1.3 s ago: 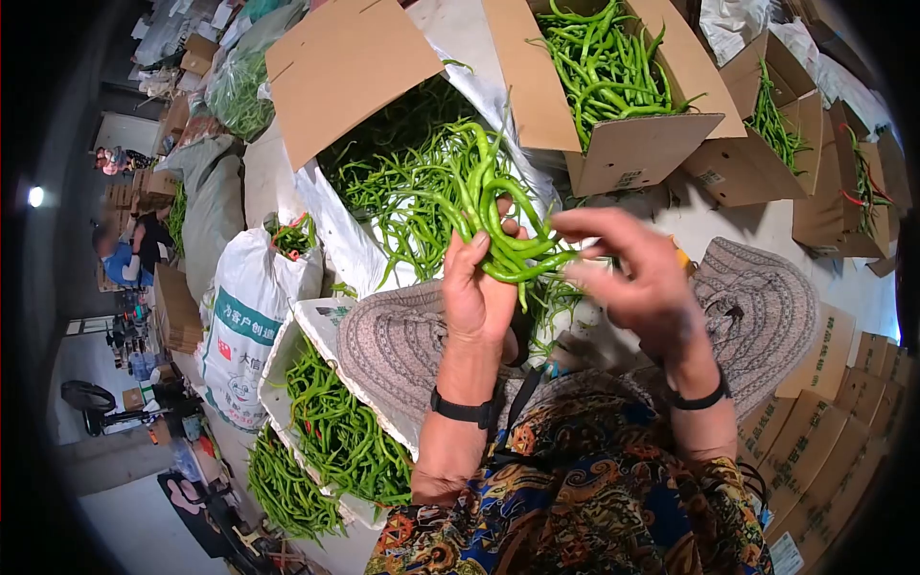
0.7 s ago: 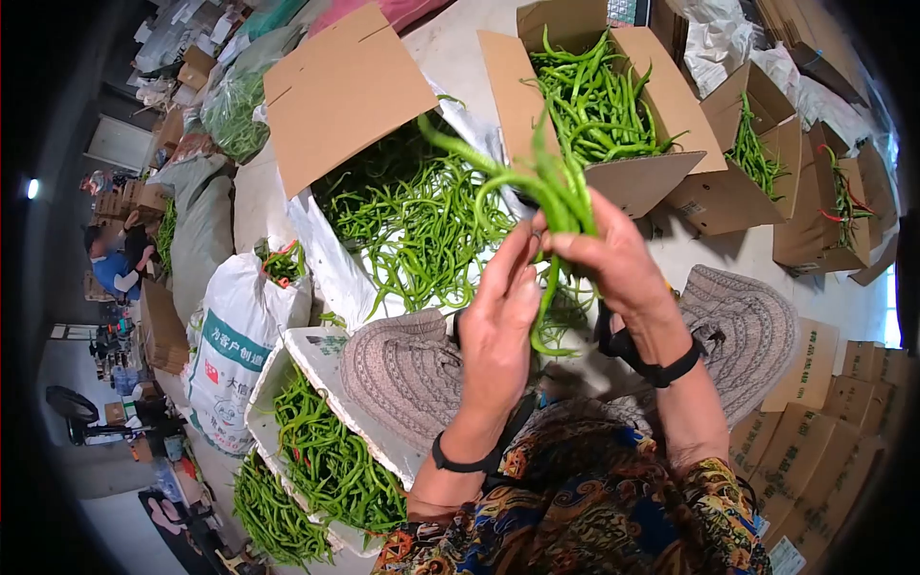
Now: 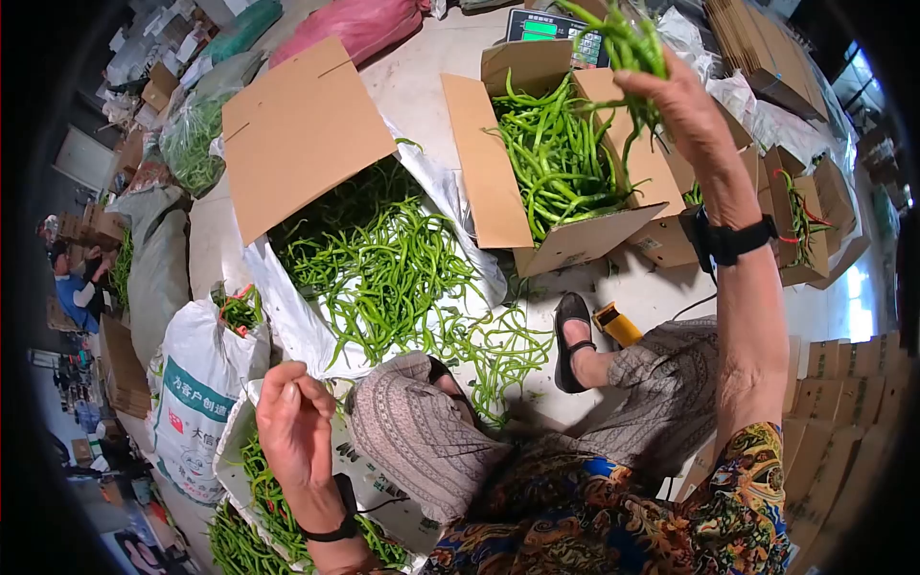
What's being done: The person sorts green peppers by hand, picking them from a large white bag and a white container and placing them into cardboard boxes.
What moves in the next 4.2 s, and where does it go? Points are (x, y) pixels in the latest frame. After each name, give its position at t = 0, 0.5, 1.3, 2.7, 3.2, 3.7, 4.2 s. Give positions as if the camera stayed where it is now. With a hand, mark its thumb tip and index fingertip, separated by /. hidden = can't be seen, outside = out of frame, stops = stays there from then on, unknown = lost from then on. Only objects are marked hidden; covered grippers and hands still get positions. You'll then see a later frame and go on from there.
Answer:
small bunch of green peppers: hidden hidden hidden (377, 305) (406, 319) (392, 331) (425, 325)
single curved green pepper: hidden hidden hidden (443, 312) (462, 332) (474, 328) (484, 333)
left hand: (290, 390)/(296, 365) (377, 356)/(382, 352) (446, 326)/(441, 322) (394, 320)/(385, 310) (407, 318)/(412, 310) (402, 334)/(398, 329) (420, 318)/(430, 307)
right hand: (616, 80)/(615, 58) (497, 256)/(498, 244) (497, 365)/(500, 362) (433, 325)/(431, 326) (449, 311)/(451, 322) (463, 320)/(464, 318) (479, 305)/(472, 311)

